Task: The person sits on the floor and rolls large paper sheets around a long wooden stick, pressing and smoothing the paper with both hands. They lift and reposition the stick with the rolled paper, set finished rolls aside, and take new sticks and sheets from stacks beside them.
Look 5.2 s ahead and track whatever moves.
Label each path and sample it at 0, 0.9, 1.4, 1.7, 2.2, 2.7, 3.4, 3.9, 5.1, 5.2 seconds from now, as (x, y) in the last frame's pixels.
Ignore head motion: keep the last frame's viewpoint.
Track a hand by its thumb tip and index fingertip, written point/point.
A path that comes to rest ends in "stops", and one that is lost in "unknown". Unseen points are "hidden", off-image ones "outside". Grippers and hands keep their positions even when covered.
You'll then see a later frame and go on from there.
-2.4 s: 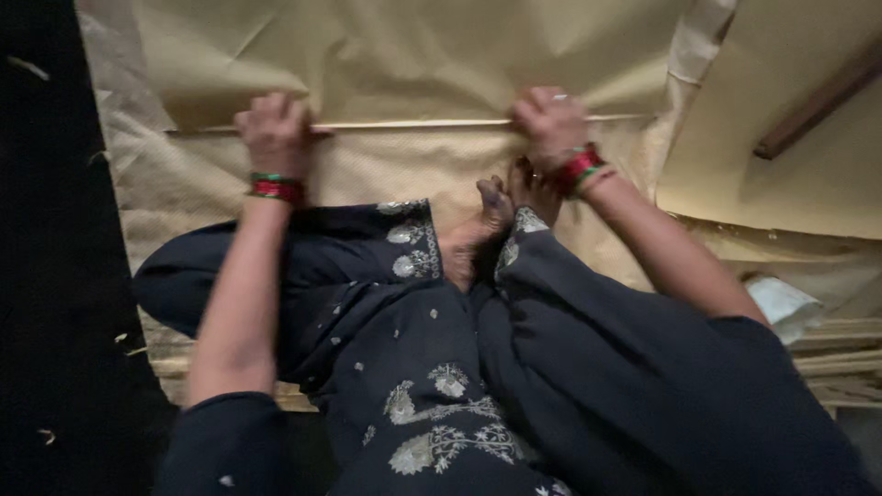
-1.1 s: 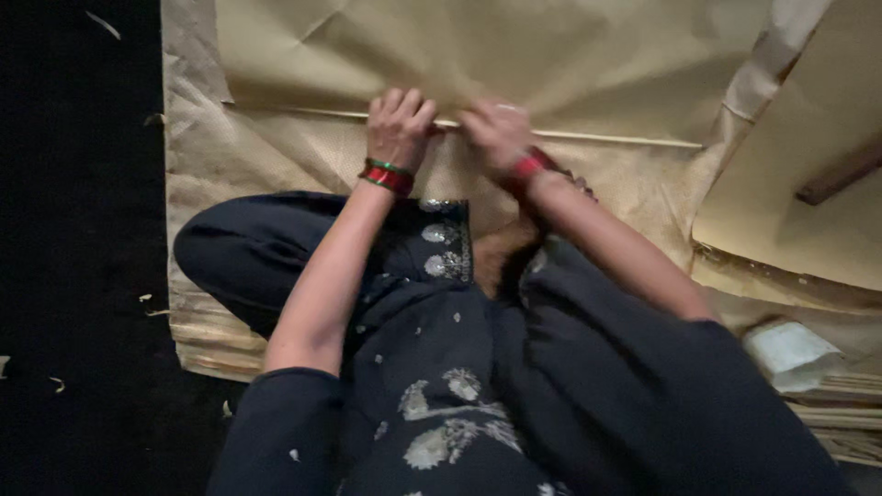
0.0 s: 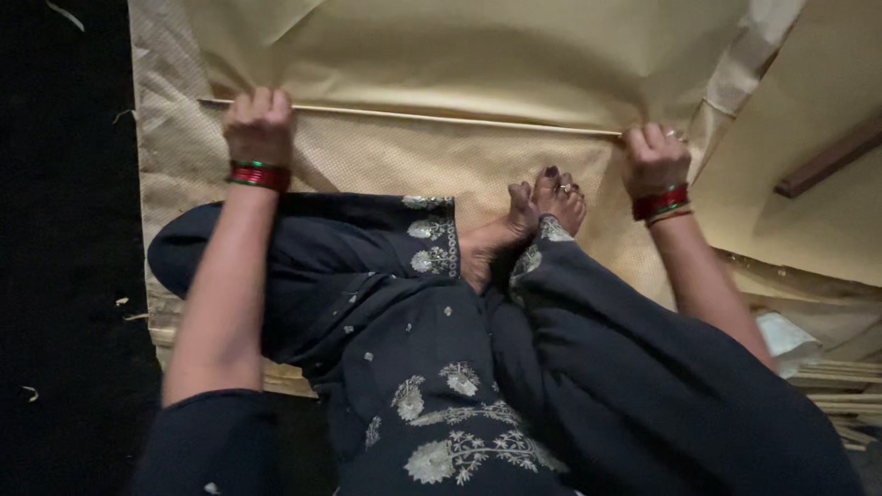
tan paper sheet rolled around a thin stick: (455, 72) (455, 79) (454, 85) (447, 81) (444, 92) (447, 82) (461, 73) (460, 79) (427, 85) (429, 81)
left hand: (280, 103)/(276, 107) (337, 93)/(259, 79) (369, 118)/(340, 98) (422, 121)/(418, 108) (288, 133)/(272, 123) (276, 113)/(275, 120) (350, 81)/(277, 57) (333, 61)/(276, 39) (418, 146)/(410, 131) (417, 148)/(406, 133)
right hand: (626, 138)/(630, 140) (568, 124)/(646, 109) (578, 139)/(596, 128) (469, 131)/(463, 119) (592, 155)/(605, 148) (612, 148)/(611, 142) (565, 109)/(638, 84) (564, 78)/(639, 55) (488, 111)/(541, 80) (492, 96)/(547, 62)

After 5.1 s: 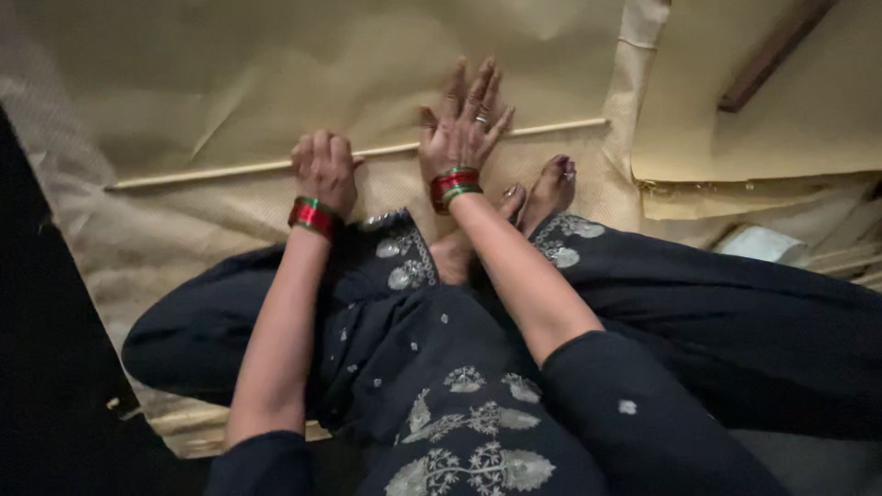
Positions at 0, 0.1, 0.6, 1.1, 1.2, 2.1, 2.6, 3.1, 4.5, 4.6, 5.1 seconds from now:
tan paper sheet rolled around a thin stick: (351, 96) (351, 92) (345, 34) (346, 56) (340, 42) outside (380, 1) (373, 20) (358, 56) (371, 83) (374, 126)
left hand: (363, 159)/(350, 147) (363, 162)/(347, 150) (360, 109)/(346, 96) (371, 125)/(353, 116) (369, 114)/(351, 104) (377, 42)/(361, 26) (388, 93)/(374, 83) (378, 79)/(368, 63) (406, 55)/(386, 22) (412, 84)/(399, 54) (366, 80)/(320, 25)
right hand: (420, 105)/(462, 58) (419, 89)/(461, 39) (396, 41)/outside (395, 36)/outside (389, 11)/outside outside (403, 48)/outside (398, 32)/outside outside (398, 23)/outside (404, 61)/(443, 4)

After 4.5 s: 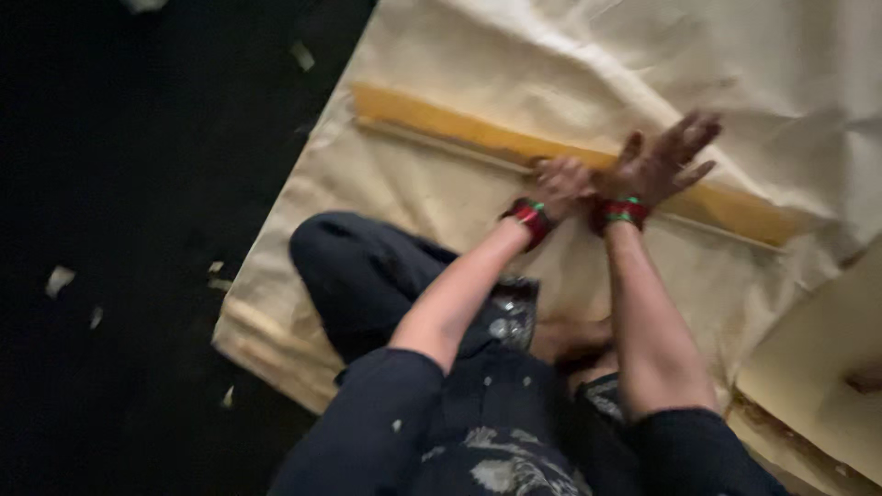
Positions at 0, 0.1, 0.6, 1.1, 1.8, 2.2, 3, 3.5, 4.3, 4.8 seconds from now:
tan paper sheet rolled around a thin stick: (565, 165) (559, 187) (540, 216) (560, 169) (539, 164) (547, 133) (534, 185) (551, 221) (559, 145) (583, 95)
left hand: (600, 186)/(603, 158) (587, 206)/(593, 181) (556, 183)/(556, 133) (569, 122)/(575, 68) (542, 163)/(540, 144) (544, 140)/(533, 119) (529, 188)/(525, 167) (544, 196)/(542, 178) (534, 87)/(511, 29) (564, 94)/(561, 64)
right hand: (632, 123)/(699, 102) (610, 163)/(673, 144) (593, 188)/(651, 171) (601, 136)/(673, 109) (670, 183)/(731, 176) (704, 98)/(787, 89) (600, 164)/(654, 139) (597, 194)/(651, 184) (590, 91)/(656, 61) outside

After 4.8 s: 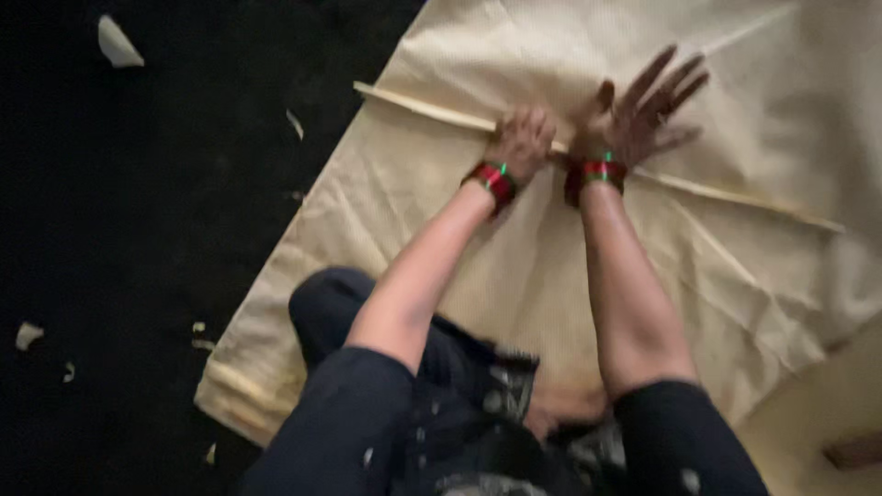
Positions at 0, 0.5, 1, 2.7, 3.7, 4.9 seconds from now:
tan paper sheet rolled around a thin stick: (579, 161) (527, 267) (521, 262) (520, 208) (511, 214) (510, 224)
left hand: (559, 156)/(557, 127) (510, 262)/(509, 244) (488, 244)/(488, 245) (477, 222)/(494, 200) (483, 243)/(496, 226) (589, 254)/(587, 225)
right hand: (605, 69)/(678, 41) (577, 257)/(629, 243) (572, 274)/(608, 261) outside outside (400, 164)/(358, 174)

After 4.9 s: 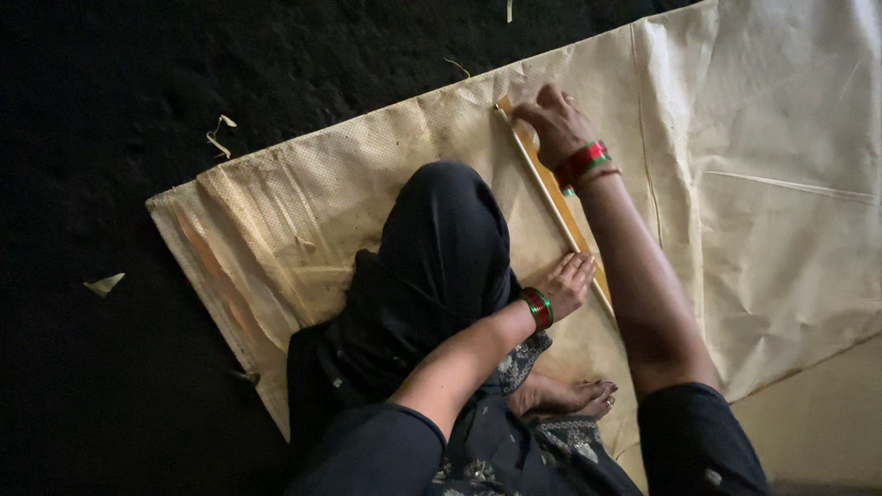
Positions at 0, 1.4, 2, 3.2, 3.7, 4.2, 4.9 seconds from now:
tan paper sheet rolled around a thin stick: (568, 227) (565, 220) (556, 220) (534, 211) (534, 210) (547, 242) (570, 231)
left hand: (587, 283)/(596, 261) (591, 287)/(600, 267) (572, 288)/(587, 265) (494, 207)/(523, 190) (497, 215)/(526, 200) (530, 251)/(554, 237) (581, 291)/(597, 268)
right hand: (545, 125)/(502, 108) (555, 134)/(512, 115) (566, 195)/(536, 174) outside outside outside (578, 207)/(556, 192)

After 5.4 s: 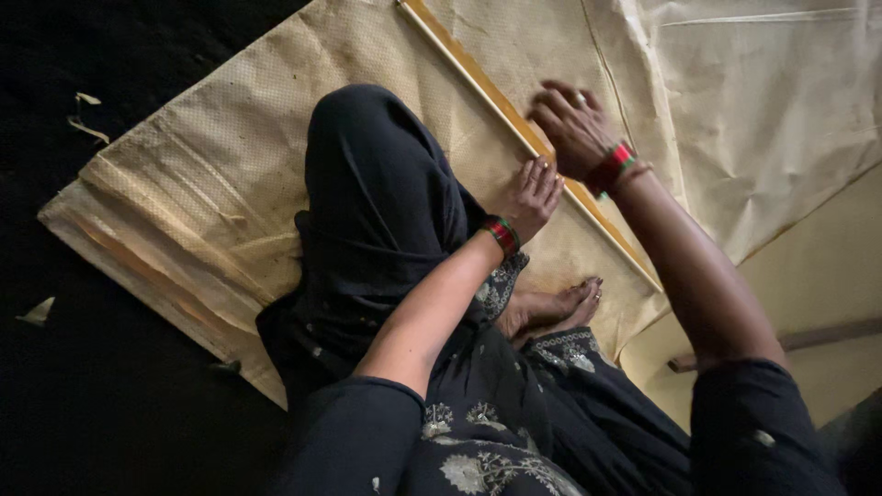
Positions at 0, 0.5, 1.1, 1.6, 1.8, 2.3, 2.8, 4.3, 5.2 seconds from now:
tan paper sheet rolled around a thin stick: (526, 138) (526, 141) (523, 130) (523, 129) (529, 134) (532, 140) (531, 141) (490, 128) (480, 129)
left hand: (550, 199)/(561, 170) (552, 202)/(560, 179) (560, 199)/(569, 171) (563, 201)/(571, 174) (563, 203)/(571, 175) (563, 203)/(572, 177) (561, 208)/(569, 181) (518, 196)/(535, 170) (499, 189)/(518, 166)
right hand: (547, 132)/(518, 108) (534, 148)/(510, 107) (513, 98)/(475, 59) (509, 88)/(481, 81) (528, 99)/(500, 96) (537, 107)/(495, 101) (526, 91)/(481, 79) (603, 217)/(574, 201) (640, 271)/(607, 253)

